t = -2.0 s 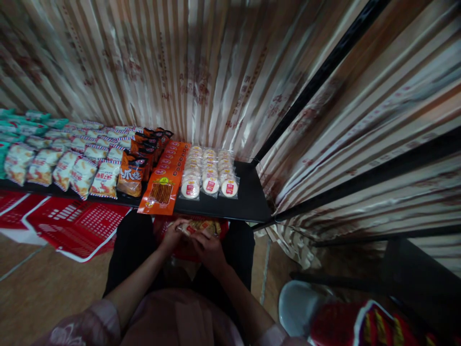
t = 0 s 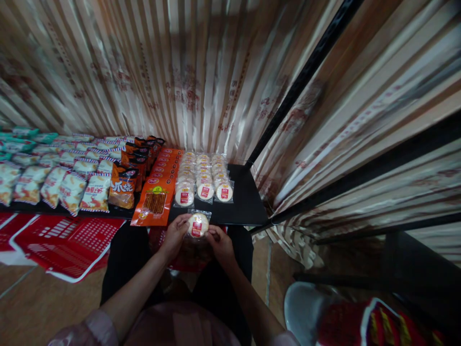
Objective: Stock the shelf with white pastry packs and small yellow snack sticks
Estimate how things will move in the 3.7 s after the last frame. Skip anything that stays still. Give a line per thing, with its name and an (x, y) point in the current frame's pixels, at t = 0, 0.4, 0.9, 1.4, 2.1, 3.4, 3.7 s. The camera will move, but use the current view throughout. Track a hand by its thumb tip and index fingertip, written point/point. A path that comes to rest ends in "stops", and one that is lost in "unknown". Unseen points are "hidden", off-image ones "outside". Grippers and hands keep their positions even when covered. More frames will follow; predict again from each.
round white pastry pack with red label: (197, 226) (201, 222) (207, 209) (207, 201) (205, 196) stops
left hand: (192, 223)/(191, 217) (197, 220)/(195, 214) (197, 221)/(198, 212) (198, 219)/(204, 211) (201, 217)/(206, 208) (198, 227)/(208, 223) (195, 230)/(202, 233)
right hand: (207, 233)/(206, 229) (208, 227)/(208, 225) (214, 213)/(215, 212) (215, 205)/(215, 204) (215, 201)/(214, 196) (212, 214)/(207, 208) (205, 223)/(196, 220)

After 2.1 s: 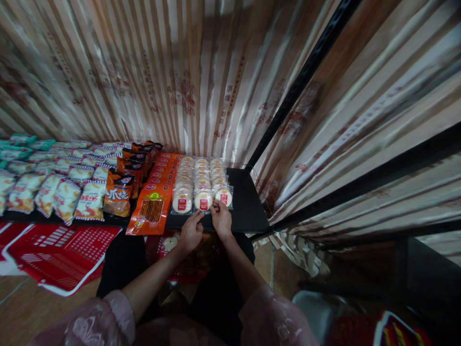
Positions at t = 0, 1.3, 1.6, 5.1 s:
left hand: (199, 225)/(204, 215) (196, 235)/(205, 231) (193, 238)/(200, 242) (177, 246)/(183, 240)
right hand: (213, 207)/(213, 202) (210, 221)/(204, 215) (202, 231)/(193, 228) (186, 247)/(179, 243)

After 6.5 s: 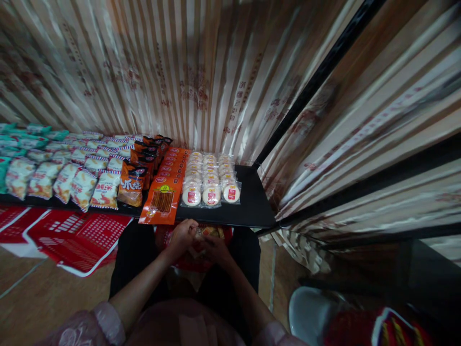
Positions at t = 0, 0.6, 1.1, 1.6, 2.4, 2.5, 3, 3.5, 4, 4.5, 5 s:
round white pastry pack with red label: (199, 236) (205, 236) (209, 231) (215, 225) (226, 218) (226, 217) (230, 214) (233, 207) (234, 202) stops
left hand: (192, 228)/(197, 227) (195, 226)/(196, 224) (199, 225)/(200, 223) (207, 224)/(208, 226) (218, 216)/(218, 213) (218, 217)/(219, 212) (220, 215)/(223, 208) (224, 213)/(228, 204) (227, 209)/(229, 199) stops
right hand: (201, 242)/(198, 244) (210, 236)/(205, 233) (215, 231)/(210, 226) (221, 226)/(217, 220) (233, 220)/(231, 217) (234, 220)/(232, 217) (237, 216)/(236, 214) (241, 209)/(239, 208) (241, 204)/(240, 203) stops

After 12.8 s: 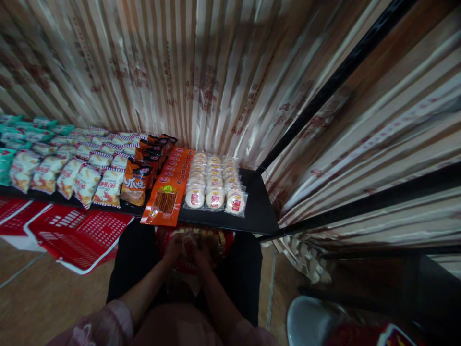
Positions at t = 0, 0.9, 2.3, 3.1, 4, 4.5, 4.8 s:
round white pastry pack with red label: hidden (197, 242) (209, 232) (214, 215) (215, 208) stops
left hand: (180, 239)/(185, 236) (185, 241)/(187, 245) (196, 230)/(198, 225) (203, 217)/(207, 210) stops

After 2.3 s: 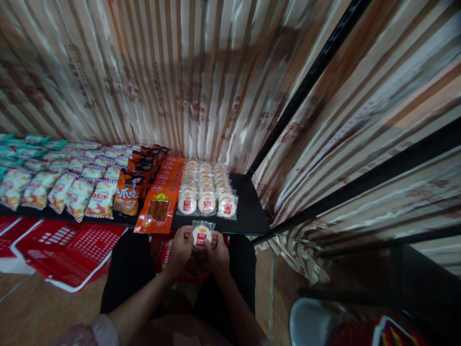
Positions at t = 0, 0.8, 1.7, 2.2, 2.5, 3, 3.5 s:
round white pastry pack with red label: (202, 236) (206, 219) (207, 212) stops
left hand: (189, 236)/(191, 230) (196, 222)/(199, 214) (197, 217)/(200, 209) (197, 218)/(201, 210) (197, 220)/(202, 212) (199, 225)/(205, 218) (199, 227)/(206, 220)
right hand: (207, 239)/(209, 235) (212, 221)/(215, 216) (214, 215)/(216, 209) (214, 217)/(215, 210) stops

